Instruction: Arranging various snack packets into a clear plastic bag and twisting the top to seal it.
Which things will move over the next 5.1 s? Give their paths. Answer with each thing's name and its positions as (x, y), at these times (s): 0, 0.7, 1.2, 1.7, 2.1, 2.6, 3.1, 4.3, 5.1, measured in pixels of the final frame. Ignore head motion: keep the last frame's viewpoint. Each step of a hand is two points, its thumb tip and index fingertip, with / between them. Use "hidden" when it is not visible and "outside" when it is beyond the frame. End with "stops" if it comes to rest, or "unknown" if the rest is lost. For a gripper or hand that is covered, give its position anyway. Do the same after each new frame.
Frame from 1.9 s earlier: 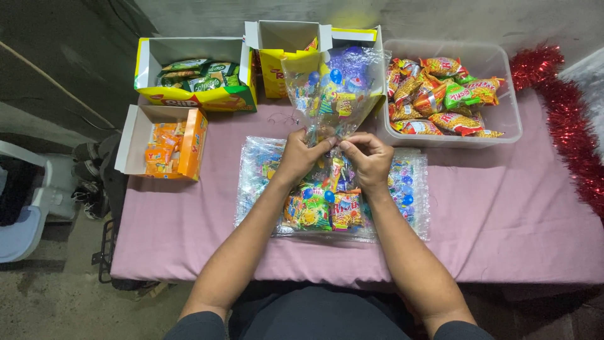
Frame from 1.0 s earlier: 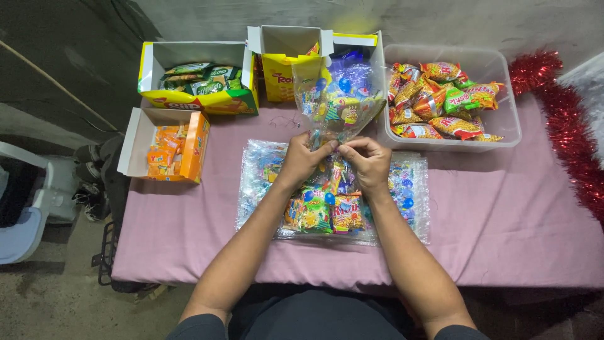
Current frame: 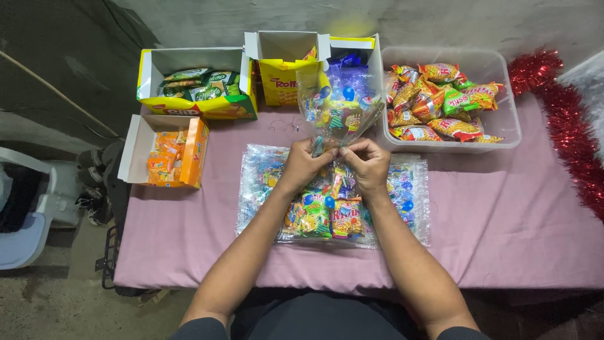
left hand: (339, 154)/(337, 147) (340, 151)/(333, 141) (327, 142)/(316, 140) (336, 151)/(329, 146) (333, 145)/(328, 146) (335, 152)/(329, 149) (337, 151)/(326, 146) (341, 150)/(336, 142) (341, 150)/(337, 146)

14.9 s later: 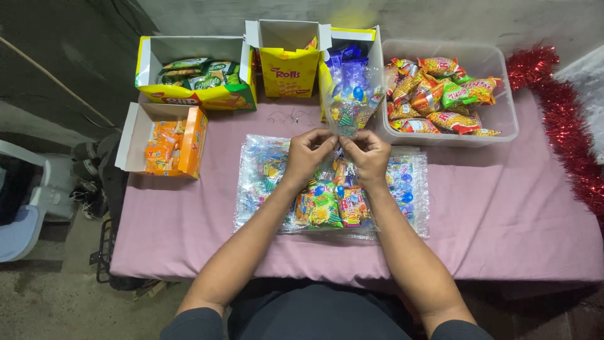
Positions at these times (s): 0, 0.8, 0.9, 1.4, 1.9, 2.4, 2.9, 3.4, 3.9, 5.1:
left hand: (337, 139)/(339, 134) (336, 137)/(335, 130) (337, 137)/(331, 130) (338, 137)/(338, 134) (333, 147)/(342, 132) (329, 85)/(331, 92) (344, 62)/(335, 81) (425, 98)/(390, 81) (418, 74)/(416, 53) (335, 139)/(336, 134)
right hand: (341, 135)/(348, 136) (337, 135)/(346, 136) (338, 136)/(346, 137) (339, 137)/(347, 136) (335, 136)/(345, 135) (338, 141)/(346, 139) (332, 145)/(338, 138) (337, 145)/(343, 145) (335, 145)/(340, 145) (344, 136)/(344, 133)

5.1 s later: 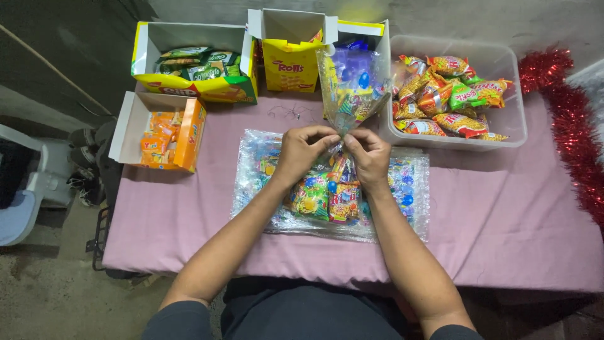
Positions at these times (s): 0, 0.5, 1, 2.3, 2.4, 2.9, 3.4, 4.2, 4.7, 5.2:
left hand: (337, 138)/(339, 133) (341, 142)/(339, 136) (340, 145)/(336, 141) (342, 146)/(344, 139) (342, 145)/(345, 139) (340, 146)/(345, 139) (342, 149)/(346, 139) (354, 166)/(341, 136) (352, 164)/(344, 134) (353, 165)/(338, 113)
right hand: (347, 135)/(347, 132) (344, 137)/(346, 137) (346, 136)/(346, 141) (347, 139)/(349, 140) (348, 138)/(350, 139) (347, 139)/(350, 138) (348, 138)/(352, 138) (348, 144)/(354, 144) (345, 141)/(353, 142) (343, 137)/(349, 138)

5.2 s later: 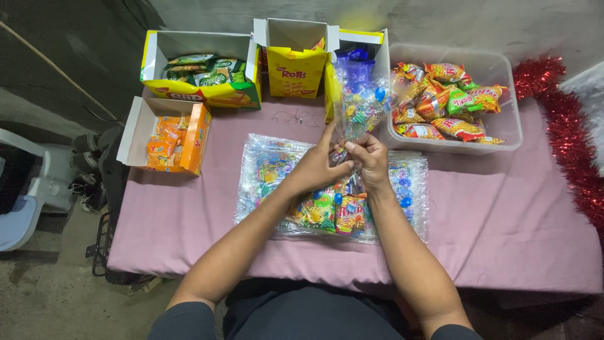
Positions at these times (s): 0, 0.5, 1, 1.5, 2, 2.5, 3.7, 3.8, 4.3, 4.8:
left hand: (354, 166)/(340, 117) (342, 64)/(334, 77) (403, 75)/(375, 70) (353, 76)/(346, 86) (344, 146)/(342, 141) stops

